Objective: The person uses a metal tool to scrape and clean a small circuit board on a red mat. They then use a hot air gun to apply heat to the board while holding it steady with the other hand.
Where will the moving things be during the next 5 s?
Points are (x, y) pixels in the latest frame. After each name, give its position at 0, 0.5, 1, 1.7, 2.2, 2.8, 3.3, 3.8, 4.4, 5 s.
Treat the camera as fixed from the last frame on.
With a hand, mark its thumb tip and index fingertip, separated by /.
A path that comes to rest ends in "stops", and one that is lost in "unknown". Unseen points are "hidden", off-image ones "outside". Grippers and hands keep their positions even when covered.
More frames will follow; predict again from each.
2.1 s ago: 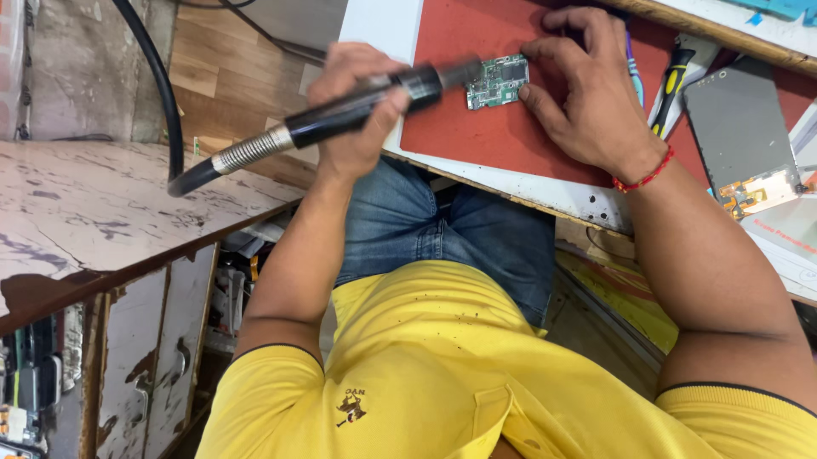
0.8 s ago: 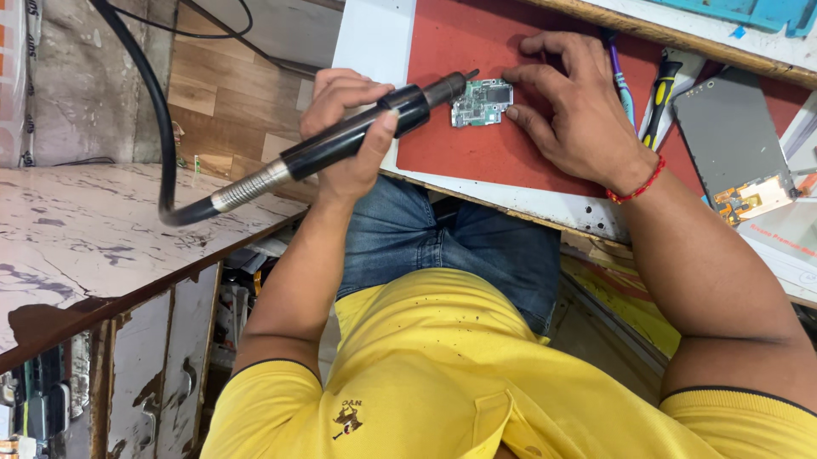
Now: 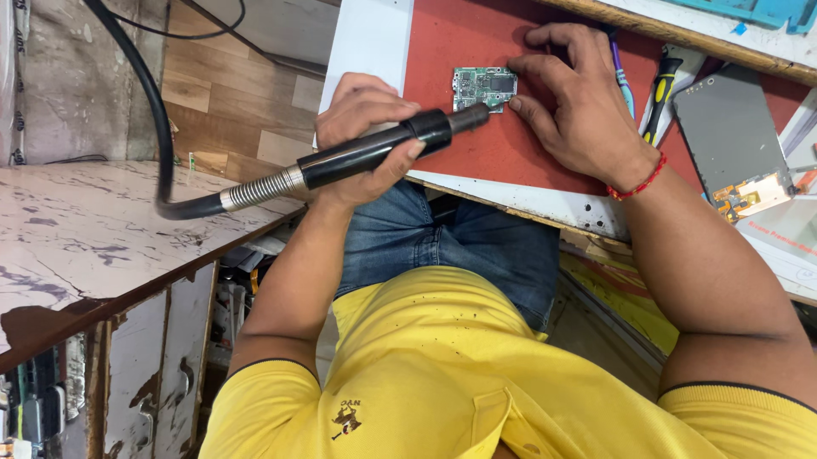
black hot air gun: (355, 156) (333, 152) (339, 134) (333, 138) (361, 150) (338, 162) (319, 147) (341, 148) (317, 144) (349, 154)
left hand: (416, 135)/(404, 108) (396, 128)/(387, 108) (397, 108)/(383, 93) (392, 115)/(379, 95) (425, 139)/(414, 111) (391, 131)/(384, 115) (378, 119)/(372, 104) (399, 125)/(390, 104) (377, 117)/(370, 105) (410, 147)/(406, 121)
right hand: (516, 106)/(519, 69) (509, 122)/(505, 73) (512, 107)/(508, 74) stops

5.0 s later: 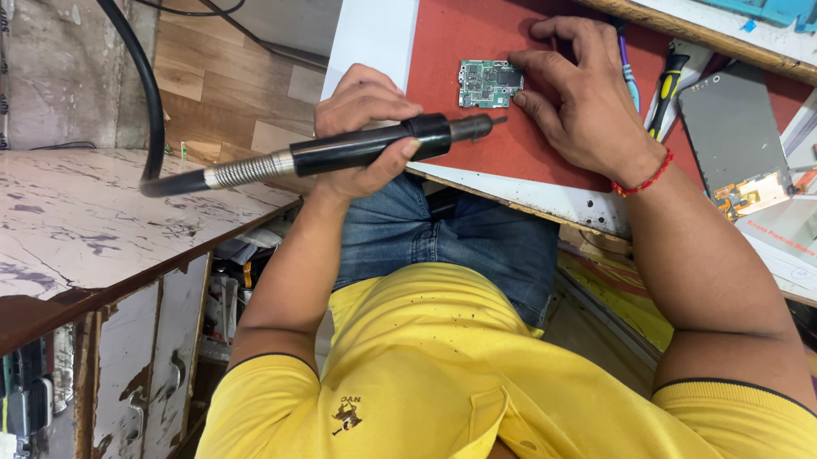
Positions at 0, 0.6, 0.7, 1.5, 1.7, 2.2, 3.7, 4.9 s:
black hot air gun: (352, 149) (334, 142) (324, 126) (349, 132) (358, 135) (353, 127) (350, 134) (347, 134)
left hand: (414, 142)/(410, 115) (399, 121)/(394, 103) (385, 93)/(376, 79) (419, 114)/(404, 90) (426, 123)/(411, 93) (425, 117)/(411, 90) (415, 121)/(406, 99) (413, 119)/(400, 104)
right hand: (521, 100)/(520, 62) (519, 100)/(520, 63) (520, 99)/(520, 63) (518, 102)/(518, 64) (519, 102)/(518, 62) (518, 102)/(515, 61) (516, 117)/(511, 77) (517, 119)/(515, 81)

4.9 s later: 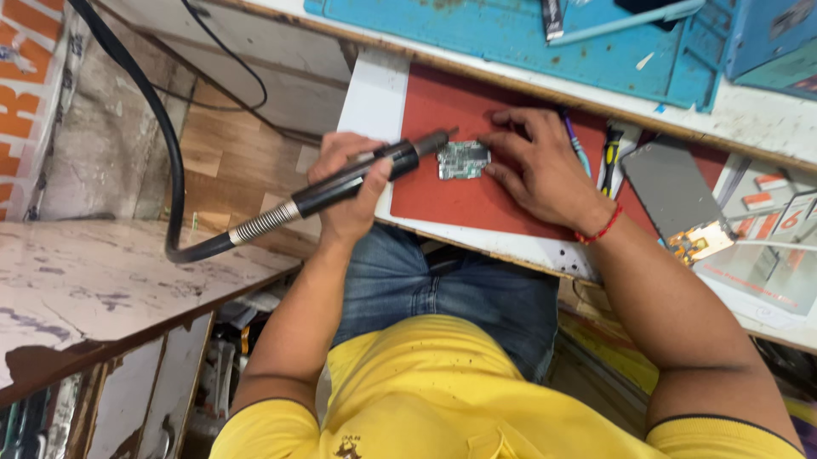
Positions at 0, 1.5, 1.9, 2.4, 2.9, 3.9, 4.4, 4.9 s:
black hot air gun: (341, 186) (346, 194) (341, 188) (346, 190) (351, 188) (356, 195) (343, 191) (341, 190)

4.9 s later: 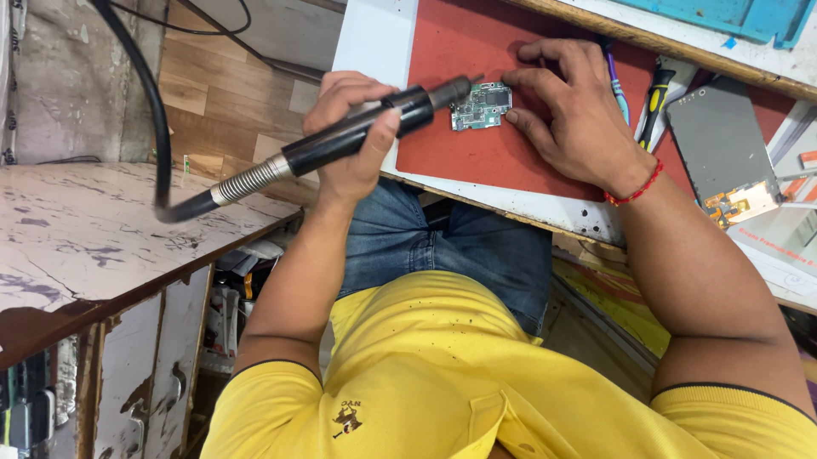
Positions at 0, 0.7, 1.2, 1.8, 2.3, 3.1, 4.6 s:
black hot air gun: (340, 140) (339, 145) (337, 143) (345, 146) (342, 141) (359, 153) (337, 151)

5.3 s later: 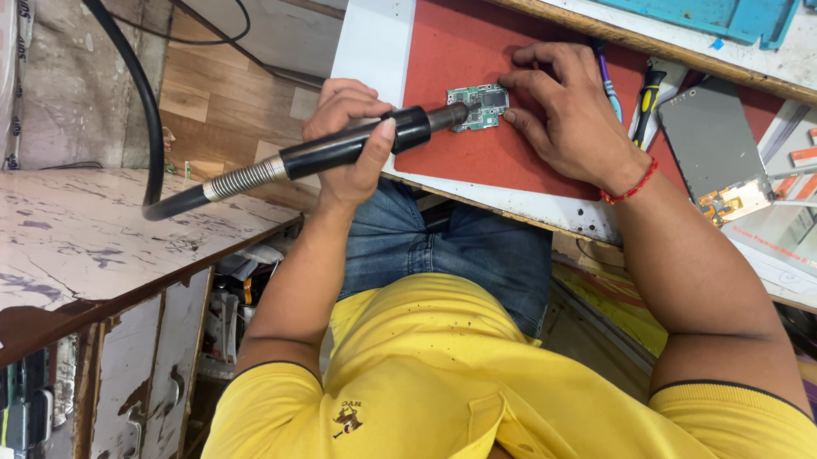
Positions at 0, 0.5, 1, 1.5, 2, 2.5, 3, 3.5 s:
black hot air gun: (337, 149) (361, 151) (367, 158) (376, 159) (384, 132) outside outside outside
left hand: (392, 124)/(385, 113) (426, 137)/(406, 108) (426, 149)/(415, 122) (441, 148)/(419, 118) (328, 138)/(346, 121) outside outside outside

